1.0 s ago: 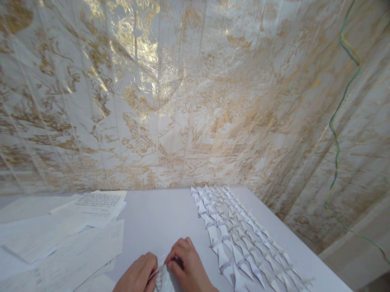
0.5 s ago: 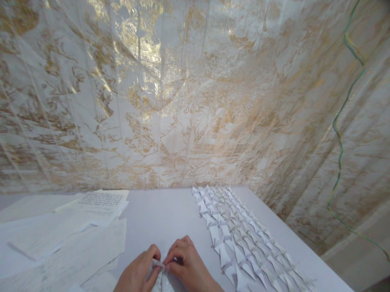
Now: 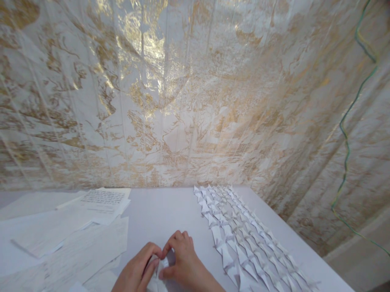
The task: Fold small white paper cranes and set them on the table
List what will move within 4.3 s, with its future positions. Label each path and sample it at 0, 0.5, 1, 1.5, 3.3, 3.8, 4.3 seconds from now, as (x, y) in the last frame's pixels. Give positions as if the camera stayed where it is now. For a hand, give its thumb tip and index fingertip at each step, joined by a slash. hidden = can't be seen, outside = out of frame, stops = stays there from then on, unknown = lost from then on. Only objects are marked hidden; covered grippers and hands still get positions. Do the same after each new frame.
partly folded white paper crane: (158, 274) (154, 272) (154, 272) (154, 271) (158, 264) (155, 261) (155, 260)
right hand: (159, 281)/(160, 260) (156, 266)/(158, 266) (157, 263)/(157, 266) (155, 271)/(156, 268) (161, 255)/(157, 255) (162, 246)/(166, 249) (164, 245)/(170, 249)

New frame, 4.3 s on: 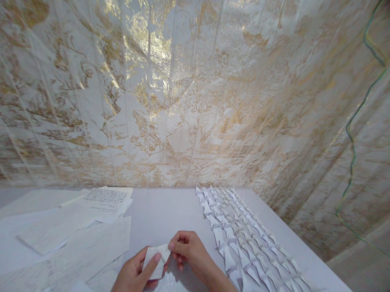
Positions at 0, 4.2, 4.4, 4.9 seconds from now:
partly folded white paper crane: (157, 260) (167, 276) (171, 274) (169, 271)
left hand: (164, 251)/(164, 259) (157, 270)/(170, 265) (163, 261)/(168, 266) (166, 254)/(168, 259)
right hand: (167, 246)/(172, 250) (177, 269)/(168, 264) (183, 260)/(171, 261) (174, 259)/(168, 259)

